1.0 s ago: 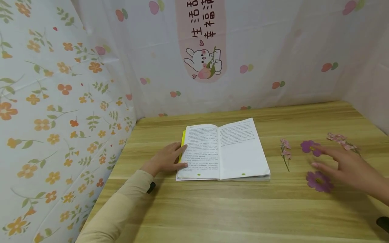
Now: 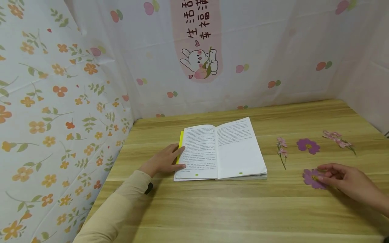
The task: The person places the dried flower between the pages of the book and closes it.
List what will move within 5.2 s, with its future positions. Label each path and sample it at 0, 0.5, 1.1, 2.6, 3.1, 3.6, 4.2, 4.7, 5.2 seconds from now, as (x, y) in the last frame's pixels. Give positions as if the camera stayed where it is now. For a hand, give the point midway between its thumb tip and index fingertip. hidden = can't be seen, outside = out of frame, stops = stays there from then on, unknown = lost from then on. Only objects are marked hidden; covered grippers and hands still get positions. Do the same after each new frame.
light purple pressed flower: (315, 178) (315, 178) (315, 177) (288, 158) (256, 148) (241, 146) (229, 148) (224, 151) (224, 153)
right hand: (322, 174) (320, 174) (320, 174) (293, 154) (260, 145) (246, 142) (233, 144) (228, 147) (229, 146)

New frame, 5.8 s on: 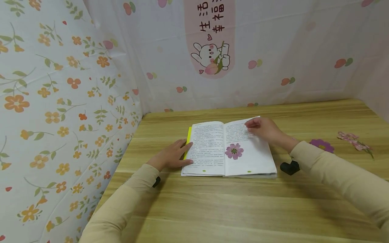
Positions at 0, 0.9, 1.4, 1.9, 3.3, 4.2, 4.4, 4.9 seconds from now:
right hand: (250, 128) (253, 123) (254, 126) (255, 125) (247, 122) (217, 161) (216, 165) (215, 168)

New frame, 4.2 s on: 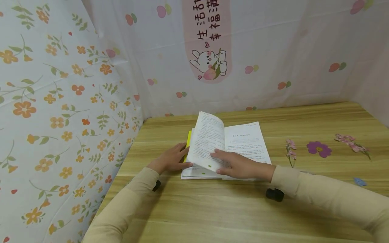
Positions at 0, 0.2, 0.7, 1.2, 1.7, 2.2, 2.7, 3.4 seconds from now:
left hand: (193, 156) (190, 155) (188, 151) (194, 148) stops
right hand: (216, 163) (214, 167) (214, 170) (214, 172) unknown

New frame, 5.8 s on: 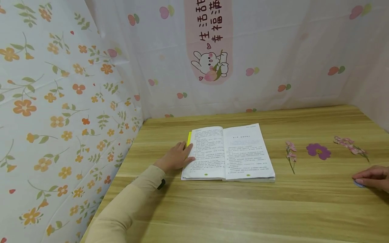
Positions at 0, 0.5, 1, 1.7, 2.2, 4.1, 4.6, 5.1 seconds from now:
small blue pressed flower: (359, 183) (359, 183) (359, 183) (359, 183) (359, 183) (357, 182) (335, 171) (313, 160)

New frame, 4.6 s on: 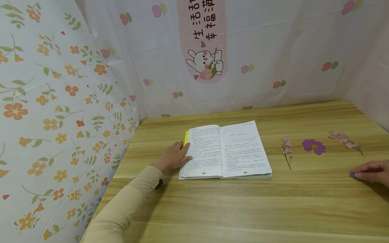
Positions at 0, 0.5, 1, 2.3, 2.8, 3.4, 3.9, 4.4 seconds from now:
small blue pressed flower: (331, 166) (309, 156) (289, 146) (228, 145) (226, 150) stops

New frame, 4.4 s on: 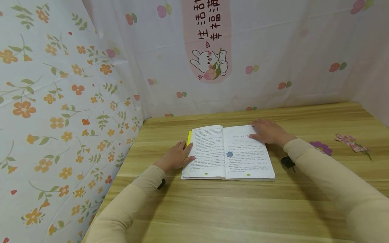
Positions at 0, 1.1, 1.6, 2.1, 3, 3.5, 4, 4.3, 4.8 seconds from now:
right hand: (253, 130) (254, 123) (253, 120) (227, 138) (214, 165) (213, 167) (213, 168) (213, 168) (215, 163)

